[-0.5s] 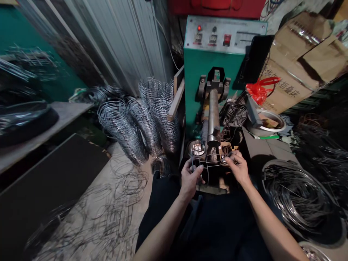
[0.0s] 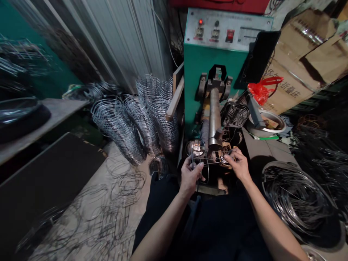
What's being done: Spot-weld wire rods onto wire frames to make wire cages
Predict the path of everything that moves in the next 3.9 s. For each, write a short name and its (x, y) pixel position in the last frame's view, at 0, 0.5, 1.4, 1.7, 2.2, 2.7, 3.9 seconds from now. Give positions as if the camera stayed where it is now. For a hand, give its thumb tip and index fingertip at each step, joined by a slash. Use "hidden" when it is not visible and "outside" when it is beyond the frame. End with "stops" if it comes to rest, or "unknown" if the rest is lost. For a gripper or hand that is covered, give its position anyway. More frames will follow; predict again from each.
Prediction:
wire cage with long looped rods: (208, 161) (208, 158) (211, 248) (214, 239) (208, 226) (214, 220) (217, 218)
left hand: (202, 163)/(195, 155) (204, 159)/(197, 153) (203, 195)/(206, 193) (208, 191)/(210, 189) (197, 173)/(199, 173) (197, 164)/(197, 165) (198, 164)/(198, 165)
right hand: (225, 155)/(232, 163) (225, 152)/(232, 160) (217, 192)/(216, 195) (225, 192)/(220, 186) (217, 176)/(214, 180) (217, 165)/(215, 168) (217, 163)/(216, 165)

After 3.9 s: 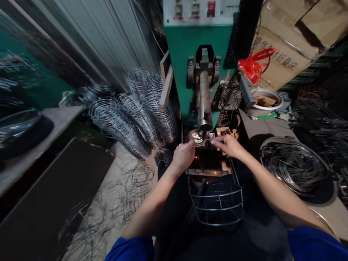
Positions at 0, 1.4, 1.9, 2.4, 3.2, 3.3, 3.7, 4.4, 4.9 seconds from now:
wire cage with long looped rods: (215, 188) (210, 178) (206, 169) (202, 162) (197, 155) (197, 154) (193, 152) (191, 148) (190, 146)
left hand: (194, 146)/(195, 148) (211, 198)/(198, 176) unknown

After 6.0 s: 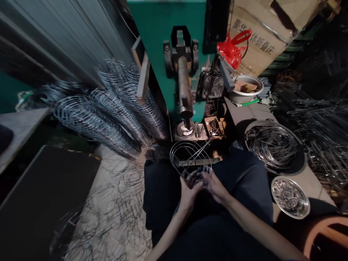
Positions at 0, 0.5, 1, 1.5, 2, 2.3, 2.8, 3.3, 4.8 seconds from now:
wire cage with long looped rods: (191, 158) (188, 155) (182, 152) (180, 151) (179, 146) (175, 143) (170, 141) (172, 136) (144, 153)
left hand: (197, 183)/(188, 172) (188, 172)/(176, 167) (187, 168)/(174, 166) (185, 166)/(172, 164) (183, 160)/(172, 158) (181, 156)/(169, 156) (177, 152)/(165, 152) (175, 148)/(163, 147) (141, 153)/(138, 153)

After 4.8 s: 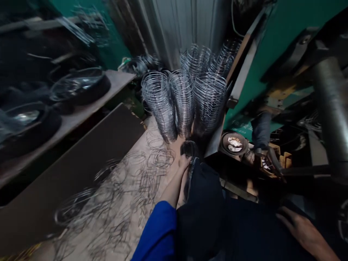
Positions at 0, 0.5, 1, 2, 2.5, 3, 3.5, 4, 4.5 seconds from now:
curved wire frame: hidden hidden (251, 195) (257, 203) (259, 195) (259, 187) (261, 182) (266, 178) (267, 175)
bent wire rod: hidden hidden hidden (321, 229) (306, 221) (290, 203) (286, 191) (288, 181) (287, 177)
right hand: (279, 217)/(277, 212) (341, 219)/(342, 220) outside outside (347, 237)/outside (322, 212)/(331, 226) (317, 198)/(327, 212) (317, 188)/(330, 202) (317, 183)/(330, 198)

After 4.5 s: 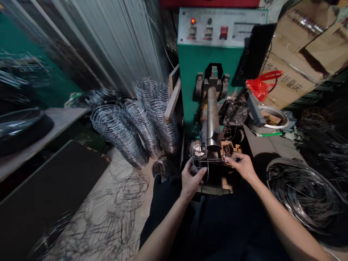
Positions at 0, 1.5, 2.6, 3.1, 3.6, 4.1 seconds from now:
curved wire frame: (200, 163) (204, 161) (200, 177) (199, 174) (200, 172) (199, 170)
left hand: (205, 168)/(195, 157) (209, 167)/(200, 160) (203, 189)/(193, 173) (203, 185)/(193, 171) (205, 183)/(194, 170) (204, 180)/(194, 167)
right hand: (225, 158)/(236, 164) (286, 198)/(286, 195) (243, 167)/(249, 178) (240, 164)/(249, 174) (236, 163)/(246, 173) (235, 161)/(244, 170)

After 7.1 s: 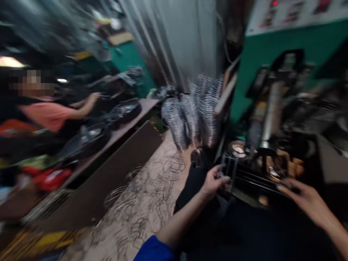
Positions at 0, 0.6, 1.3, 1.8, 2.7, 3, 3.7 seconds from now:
curved wire frame: (229, 173) (243, 168) (243, 167) (245, 164) (245, 158) (246, 156) (243, 174)
bent wire rod: hidden (264, 172) (263, 167) (267, 165) hidden hidden hidden
left hand: (231, 181)/(226, 168) (245, 179)/(237, 164) (249, 175)/(239, 161) (250, 173)/(241, 160) (248, 168)/(238, 155) (250, 165)/(239, 153) (247, 185)/(241, 177)

